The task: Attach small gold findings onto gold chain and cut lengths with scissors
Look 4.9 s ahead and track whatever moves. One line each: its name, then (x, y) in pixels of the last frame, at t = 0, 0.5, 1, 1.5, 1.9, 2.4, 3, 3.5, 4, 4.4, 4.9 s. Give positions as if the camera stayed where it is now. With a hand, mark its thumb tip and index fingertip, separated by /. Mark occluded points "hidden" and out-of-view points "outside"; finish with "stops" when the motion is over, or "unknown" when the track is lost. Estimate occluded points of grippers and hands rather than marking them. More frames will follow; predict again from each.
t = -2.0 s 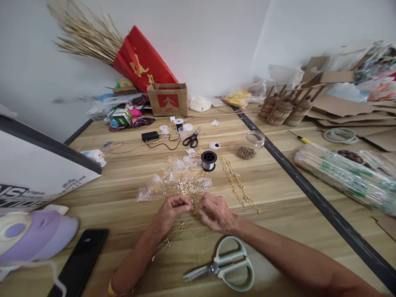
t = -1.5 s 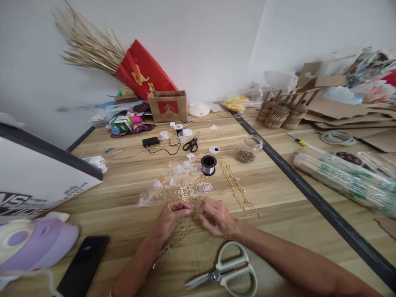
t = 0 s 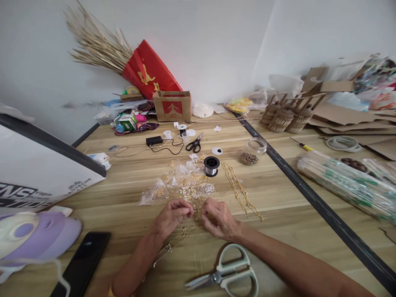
left hand: (190, 212)/(189, 209) (195, 213)/(194, 211) (196, 215)/(196, 212) (196, 215)/(196, 212) (197, 216)/(196, 213) (197, 216)/(197, 214) (198, 217)/(197, 214) (198, 218)/(198, 216) (197, 216)/(195, 213) stops

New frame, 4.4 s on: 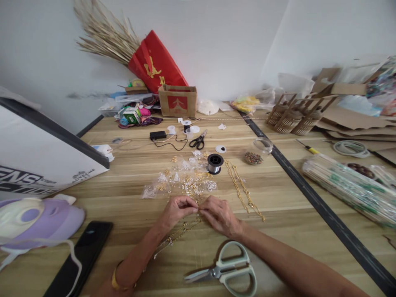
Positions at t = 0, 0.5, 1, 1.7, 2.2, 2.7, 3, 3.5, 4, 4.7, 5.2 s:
left hand: (199, 211)/(197, 209) (199, 211)/(197, 209) (200, 212)/(198, 211) (200, 211)/(196, 212) (201, 212)/(197, 212) (200, 210)/(197, 212) (197, 206)/(196, 208) (199, 207)/(198, 209) (198, 205)/(198, 209) (194, 200)/(195, 202) (199, 197)/(200, 203)
right hand: (202, 212)/(200, 213) (201, 213)/(198, 211) (200, 216)/(199, 212) (201, 214)/(199, 214) (201, 214)/(198, 215) (202, 213)/(200, 215) (205, 215)/(208, 215) (202, 211)/(198, 210) (201, 210)/(198, 208) (210, 196)/(209, 199) (212, 192)/(210, 195)

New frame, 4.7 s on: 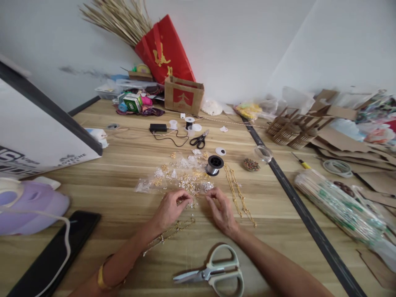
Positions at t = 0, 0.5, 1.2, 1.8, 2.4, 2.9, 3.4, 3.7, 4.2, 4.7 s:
left hand: (191, 200)/(192, 201) (196, 197)/(196, 203) (197, 197)/(198, 202) (192, 207)/(191, 208) (193, 212)/(193, 210) stops
right hand: (208, 198)/(206, 201) (210, 194)/(208, 197) (209, 194)/(208, 197) (204, 208)/(202, 213) (200, 213)/(198, 215) stops

